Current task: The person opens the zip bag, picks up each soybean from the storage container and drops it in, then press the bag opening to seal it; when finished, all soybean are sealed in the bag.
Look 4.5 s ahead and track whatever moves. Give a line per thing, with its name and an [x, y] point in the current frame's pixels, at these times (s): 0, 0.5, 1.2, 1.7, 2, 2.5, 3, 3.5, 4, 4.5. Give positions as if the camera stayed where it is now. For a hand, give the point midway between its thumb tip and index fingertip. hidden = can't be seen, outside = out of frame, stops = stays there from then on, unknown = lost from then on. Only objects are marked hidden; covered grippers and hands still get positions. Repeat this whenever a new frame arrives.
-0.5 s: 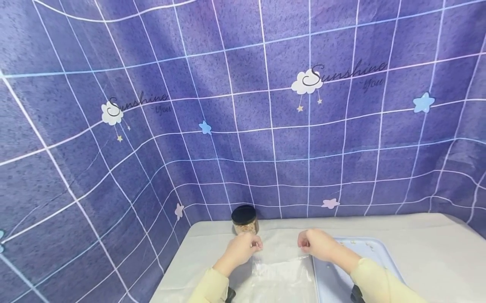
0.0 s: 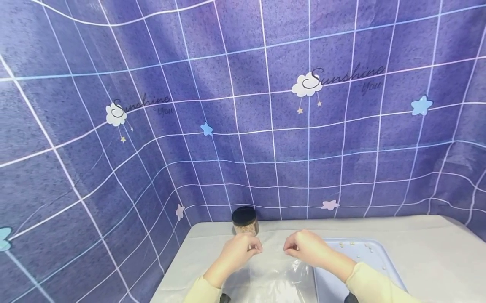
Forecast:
clear plastic zip bag: [279, 278] [286, 282] [286, 284] [287, 284] [287, 284] [292, 281] [294, 279] [296, 281] [285, 281] [286, 281]
left hand: [256, 251] [271, 261] [273, 258] [274, 259] [273, 262] [279, 272] [284, 287] [285, 286] [276, 250] [269, 256]

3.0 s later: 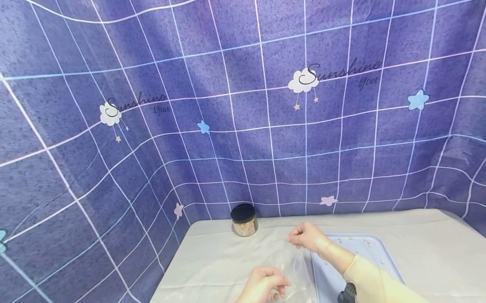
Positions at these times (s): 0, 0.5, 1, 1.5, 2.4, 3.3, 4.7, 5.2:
clear plastic zip bag: [292, 275] [294, 277] [283, 277] [284, 277] [287, 279] [283, 280] stops
left hand: [282, 283] [283, 282] [274, 247] [267, 253] [263, 255] [260, 251] stops
right hand: [283, 242] [284, 243] [282, 245] [283, 246] [302, 242] [320, 259] [286, 234] [311, 242]

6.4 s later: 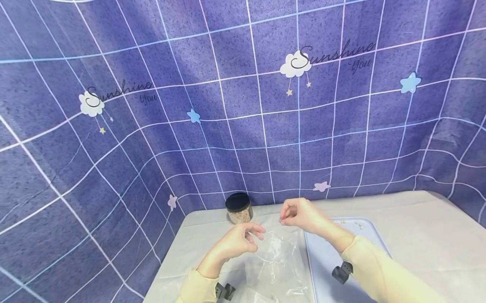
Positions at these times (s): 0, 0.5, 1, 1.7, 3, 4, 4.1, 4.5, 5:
soybean: hidden hidden hidden [313, 227] [271, 243] hidden hidden hidden hidden
soybean: hidden hidden hidden hidden hidden hidden hidden [321, 226] [310, 221]
right hand: [277, 222] [270, 232] [294, 217] [310, 227] [266, 241] [310, 224] [313, 226] [318, 226] [306, 223]

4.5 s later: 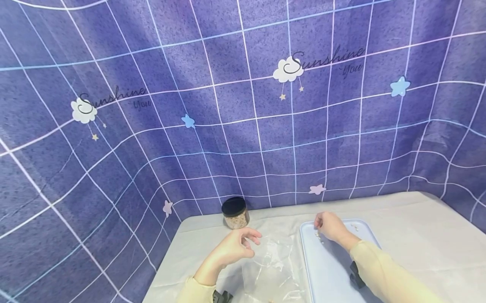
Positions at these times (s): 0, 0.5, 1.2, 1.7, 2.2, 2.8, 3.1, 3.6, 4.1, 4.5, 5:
soybean: [317, 229] [306, 224] [271, 235] hidden hidden hidden hidden hidden hidden hidden hidden
soybean: hidden hidden hidden hidden hidden [316, 234] [314, 234] [277, 229] [266, 243] hidden hidden
right hand: [314, 229] [302, 226] [267, 232] [271, 230] [308, 225] [312, 232] [309, 230] [273, 229] [263, 242] [289, 222] [313, 233]

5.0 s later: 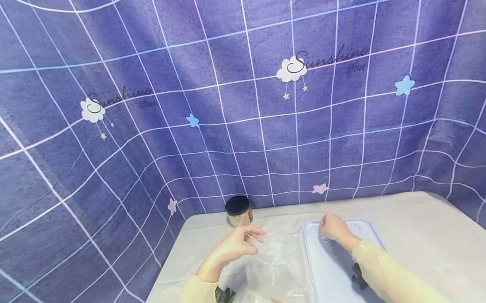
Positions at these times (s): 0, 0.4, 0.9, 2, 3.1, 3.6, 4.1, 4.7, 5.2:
soybean: hidden [320, 235] [284, 223] hidden hidden hidden hidden hidden hidden
soybean: hidden hidden hidden hidden [302, 226] [268, 241] hidden hidden hidden
right hand: [316, 232] [316, 230] [280, 223] [294, 217] [297, 227] [264, 241] [279, 227] [320, 241] [318, 238]

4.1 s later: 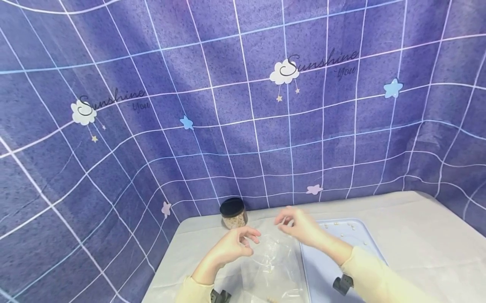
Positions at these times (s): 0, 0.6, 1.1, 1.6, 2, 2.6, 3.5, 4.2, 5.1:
soybean: hidden [319, 244] [316, 240] [276, 228] [266, 242] hidden hidden hidden hidden
soybean: hidden hidden hidden hidden hidden hidden [326, 227] [279, 226] hidden
right hand: [273, 228] [315, 241] [312, 238] [272, 229] [263, 242] [292, 214] [325, 226] [275, 226] [287, 220]

